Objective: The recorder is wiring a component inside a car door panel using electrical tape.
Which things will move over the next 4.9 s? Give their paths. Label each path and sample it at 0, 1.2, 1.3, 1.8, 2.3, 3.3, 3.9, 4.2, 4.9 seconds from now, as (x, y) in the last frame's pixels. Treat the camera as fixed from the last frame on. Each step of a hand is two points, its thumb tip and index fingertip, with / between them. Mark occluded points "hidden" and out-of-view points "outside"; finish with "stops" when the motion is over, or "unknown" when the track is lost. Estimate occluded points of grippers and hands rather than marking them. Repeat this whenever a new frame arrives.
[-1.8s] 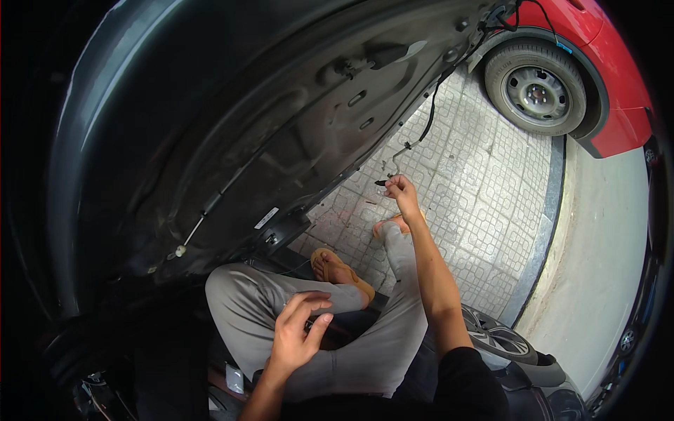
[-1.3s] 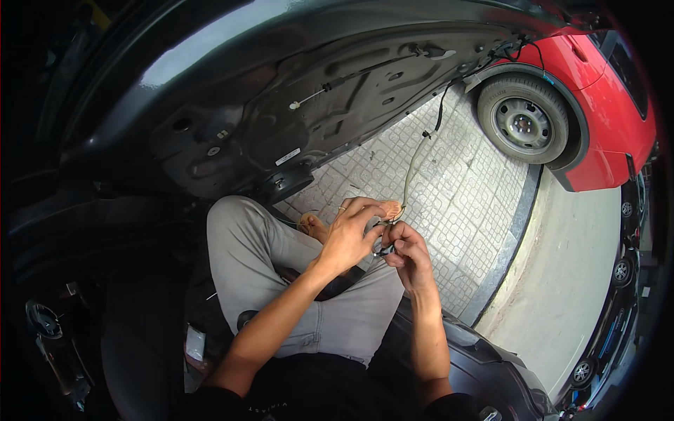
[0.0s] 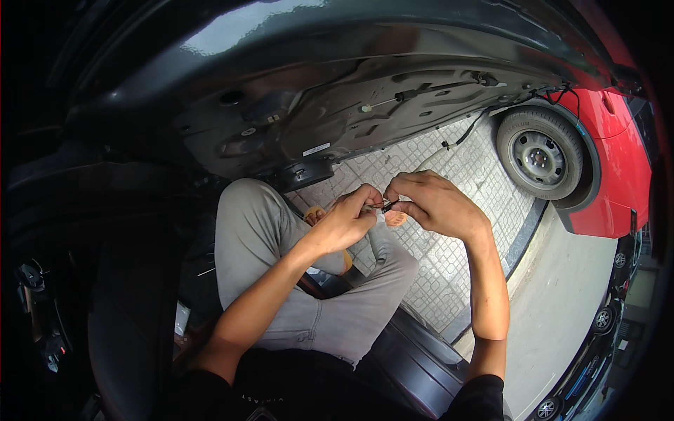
grey and black wiring harness: (432, 158) (429, 155) (429, 157) (429, 157) (443, 153) (445, 153) (446, 160) stops
short strip of black electrical tape: (390, 205) (409, 195) (399, 205) (388, 203) (392, 199) (383, 193) (389, 193) (384, 196) (386, 199)
left hand: (377, 212)/(377, 203) (376, 207)/(376, 201) (380, 209)/(379, 202) (384, 212)/(378, 203) (390, 211)/(380, 209) (378, 196)/(374, 189) (377, 191)/(376, 184) (379, 195)/(384, 199) (388, 195)/(382, 196)
right hand: (397, 211)/(397, 200) (416, 196)/(419, 187) (407, 209)/(409, 195) (397, 204)/(393, 196) (399, 195)/(403, 188) (385, 190)/(383, 152) (393, 199)/(392, 175) (394, 197)/(393, 185) (395, 200)/(396, 186)

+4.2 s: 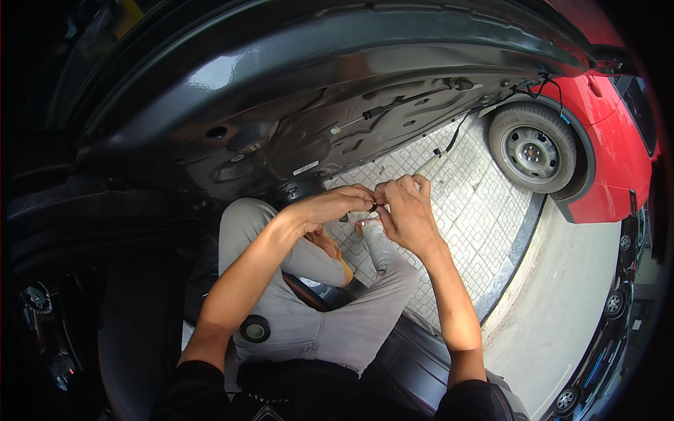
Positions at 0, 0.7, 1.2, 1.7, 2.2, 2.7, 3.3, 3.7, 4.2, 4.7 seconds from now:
left hand: (370, 207)/(375, 210) (379, 206)/(374, 207) (370, 204)/(375, 208) (367, 202)/(366, 206) (374, 217)/(367, 202) (373, 217)/(377, 212) (372, 203)/(371, 192) (373, 217)/(373, 220) (360, 218)/(365, 210) (375, 214)/(366, 196)
right hand: (384, 207)/(381, 195) (386, 210)/(385, 197) (382, 217)/(379, 205) (380, 206)/(379, 201) (381, 205)/(382, 203) (380, 205)/(378, 186) (383, 213)/(389, 196) (383, 215)/(383, 208) (378, 220)/(376, 212) (379, 200)/(379, 200)

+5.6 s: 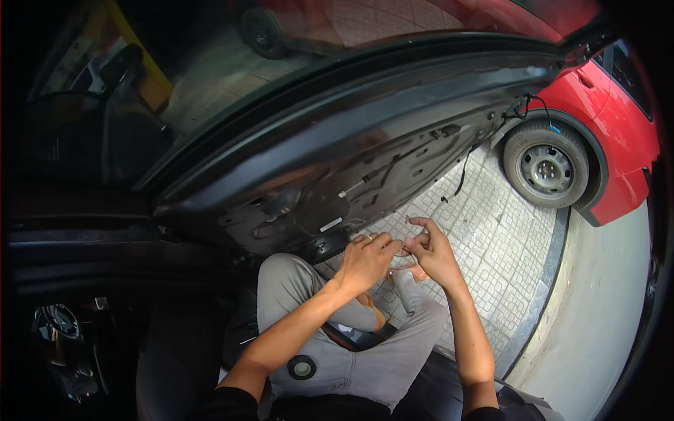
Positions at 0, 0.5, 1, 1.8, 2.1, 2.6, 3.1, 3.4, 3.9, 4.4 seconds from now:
left hand: (390, 254)/(396, 249) (398, 260)/(400, 266) (393, 256)/(399, 260) (398, 262)/(389, 259) (405, 258)/(395, 253) (406, 264)/(411, 256) (397, 264)/(394, 260) (396, 266)/(397, 268) (395, 275)/(395, 271) (392, 270)/(396, 273)
right hand: (407, 241)/(410, 223) (407, 260)/(405, 253) (404, 261)/(396, 255) (402, 249)/(402, 251) (406, 249)/(404, 253) (414, 256)/(405, 239) (411, 263)/(409, 248) (408, 267)/(404, 260) (407, 270)/(407, 268) (403, 268)/(402, 263)

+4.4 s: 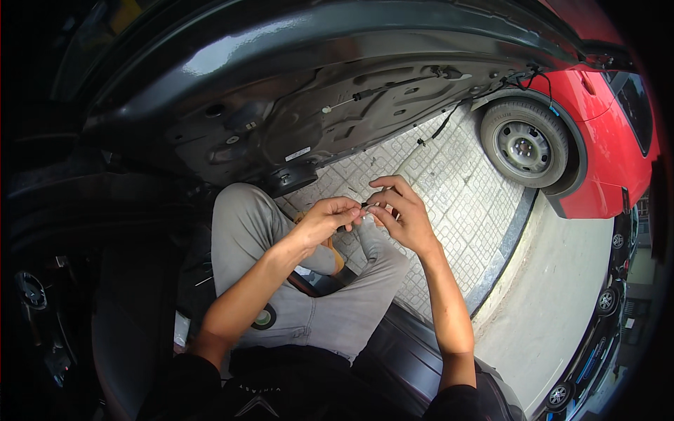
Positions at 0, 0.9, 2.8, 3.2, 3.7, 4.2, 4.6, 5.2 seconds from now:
black tape roll with red and blue core label: hidden hidden (221, 276) (307, 305) (337, 280) (341, 281) (339, 284) (337, 276)
left hand: (360, 210)/(364, 214) (353, 200)/(359, 186) (222, 280)/(218, 272) (305, 320)/(297, 292) (325, 295)/(325, 272) (333, 291)/(332, 259) (328, 291)/(335, 272) (318, 291)/(319, 281)
right hand: (373, 209)/(373, 204) (372, 202)/(370, 197) (409, 191)/(411, 187) (351, 296)/(345, 279) (334, 298)/(340, 290) (343, 292)/(339, 289) (333, 299)/(332, 285) (325, 293)/(333, 286)

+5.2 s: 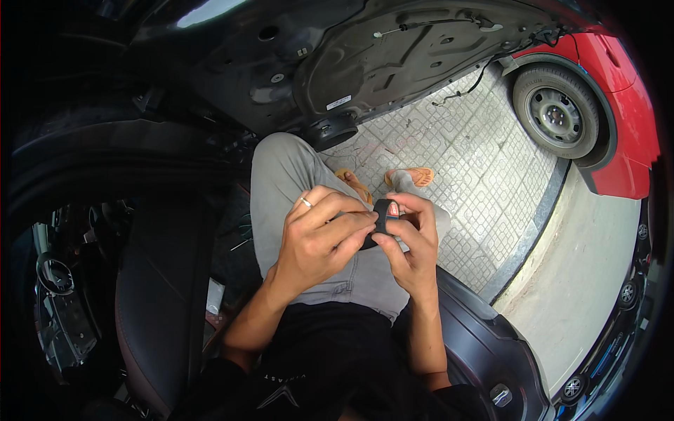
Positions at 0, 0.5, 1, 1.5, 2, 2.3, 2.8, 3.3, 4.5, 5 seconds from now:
grey and black wiring harness: (457, 95) (457, 95) (434, 98) (456, 114) (450, 108) (449, 105) (449, 113) (453, 111) (451, 106) (449, 105)
black tape roll with red and blue core label: (385, 216) (382, 224) (418, 219) (424, 213) (405, 171) (402, 169) (398, 193) (401, 163) (412, 162) (403, 152)
left hand: (367, 231)/(369, 218) (358, 244)/(362, 238) (421, 125)/(416, 105) (413, 160)/(404, 162) (395, 169)/(392, 165) (401, 177)/(392, 169) (396, 174)/(397, 180) (403, 178)/(406, 183) (399, 164)/(404, 167) (399, 159)/(415, 172)
right hand: (372, 236)/(381, 228) (374, 242)/(389, 231) (419, 224)/(411, 227) (431, 217)/(419, 215) (413, 170)/(402, 176) (411, 168)/(402, 172) (405, 177)/(402, 182) (429, 187)/(424, 176) (410, 173)/(422, 162) (409, 173)/(410, 153)

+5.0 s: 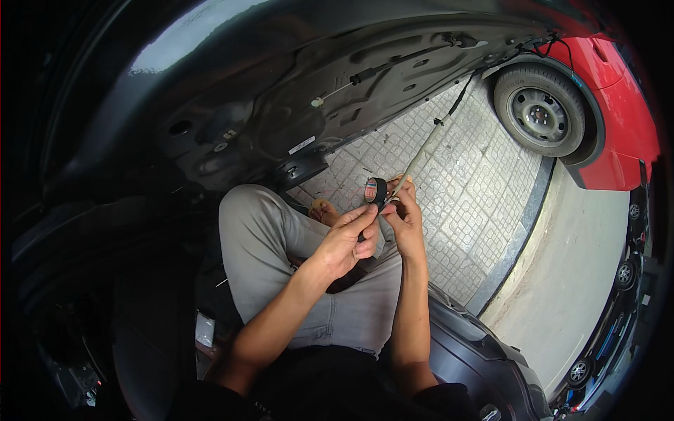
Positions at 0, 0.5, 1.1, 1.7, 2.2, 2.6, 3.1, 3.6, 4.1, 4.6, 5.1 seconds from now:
grey and black wiring harness: (424, 145) (422, 144) (427, 138) (426, 140) (438, 139) (426, 144) (427, 139) (424, 148) (428, 152) (429, 158) (424, 153)
black tape roll with red and blue core label: (376, 192) (400, 213) (395, 198) (381, 185) (400, 188) (381, 191) (393, 190) (375, 194) (411, 201) hidden hidden
left hand: (371, 205)/(389, 217) (369, 198)/(371, 217) (378, 204)/(386, 209) (374, 201)/(391, 213) (381, 197)/(382, 203) (383, 196)/(399, 214) (383, 202)/(384, 203) (388, 201)/(401, 209) (393, 206)/(395, 203) (408, 193)/(402, 205) (396, 197)/(384, 204)
right hand: (384, 213)/(384, 192) (391, 228)/(403, 215) (396, 197)/(402, 183) (374, 210)/(380, 188) (392, 200)/(401, 189) (377, 213)/(381, 189) (395, 197)/(402, 183) (368, 218)/(370, 194) (400, 211)/(411, 192) (409, 200)/(397, 208) (403, 205)/(399, 208)

